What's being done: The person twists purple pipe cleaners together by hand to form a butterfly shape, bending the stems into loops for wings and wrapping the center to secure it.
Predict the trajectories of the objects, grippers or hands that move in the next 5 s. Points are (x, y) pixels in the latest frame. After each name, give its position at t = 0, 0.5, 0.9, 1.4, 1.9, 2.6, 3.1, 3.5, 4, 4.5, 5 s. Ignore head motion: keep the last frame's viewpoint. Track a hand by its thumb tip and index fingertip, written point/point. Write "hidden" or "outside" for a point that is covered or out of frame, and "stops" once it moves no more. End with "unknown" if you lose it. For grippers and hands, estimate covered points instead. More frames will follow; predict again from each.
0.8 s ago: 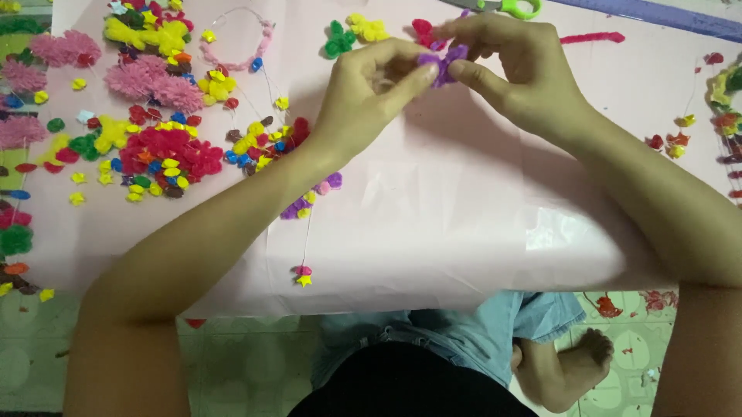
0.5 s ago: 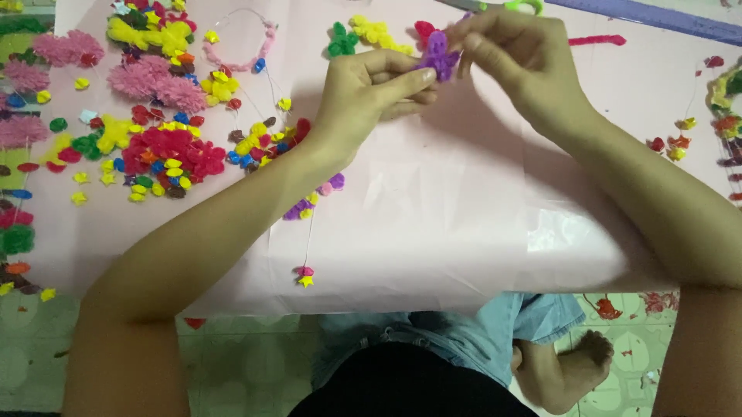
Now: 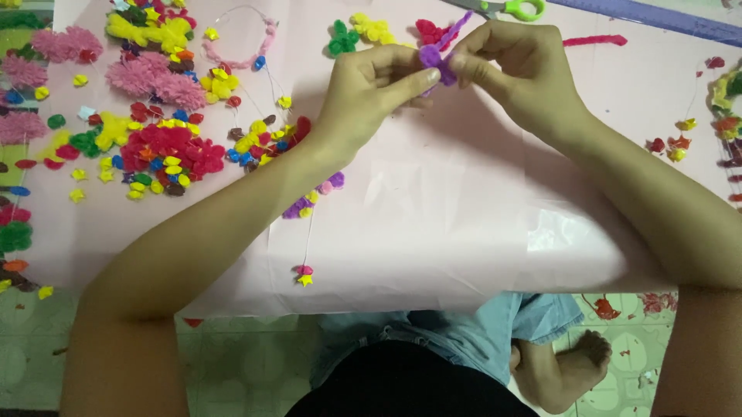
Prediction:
purple pipe cleaner butterfly: (438, 63) (436, 63) (438, 60) (438, 66) (438, 68) (429, 51) (425, 57) (433, 64) (438, 73) (441, 64) (419, 48)
left hand: (434, 76)/(438, 61) (426, 69)/(440, 68) (436, 72)/(437, 64) (435, 70)/(432, 82) (432, 68)/(436, 74) (432, 72)/(434, 58) (429, 70)/(431, 65) (428, 72)/(423, 34) (429, 77)/(430, 65) (431, 74)/(432, 67) (420, 61)/(419, 55)
right hand: (454, 53)/(453, 68) (441, 77)/(450, 72) (450, 72)/(451, 74) (449, 68)/(460, 84) (440, 80)/(446, 100) (444, 54)/(448, 59) (436, 59)/(439, 76) (440, 63)/(440, 70) (442, 77)/(445, 83) (441, 72)/(448, 80) (483, 16)/outside

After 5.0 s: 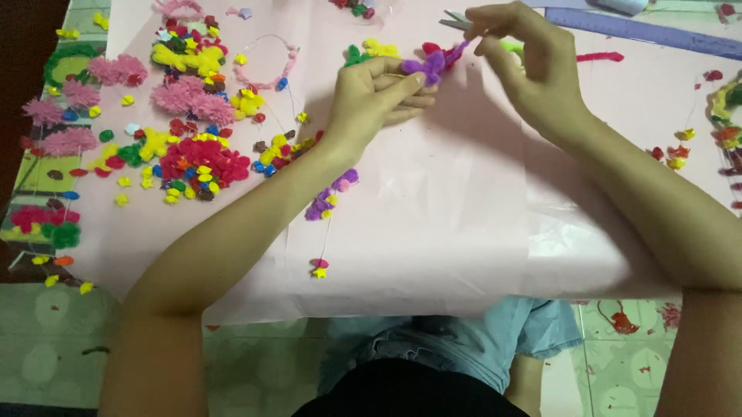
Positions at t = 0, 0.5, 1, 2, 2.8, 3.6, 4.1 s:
purple pipe cleaner butterfly: (425, 68) (435, 80) (444, 96) (440, 63) (429, 89) (434, 76) (437, 93)
left hand: (426, 80)/(426, 74) (418, 67)/(437, 80) (434, 89)/(446, 99) (433, 87)/(436, 67) (436, 95)/(433, 100) (442, 88)/(445, 83) (442, 97)/(448, 93)
right hand: (480, 40)/(465, 24) (439, 90)/(442, 65) (440, 104)/(448, 88) (478, 45)/(470, 43) (444, 88)/(439, 79) (453, 77)/(456, 73) (449, 77)/(451, 89)

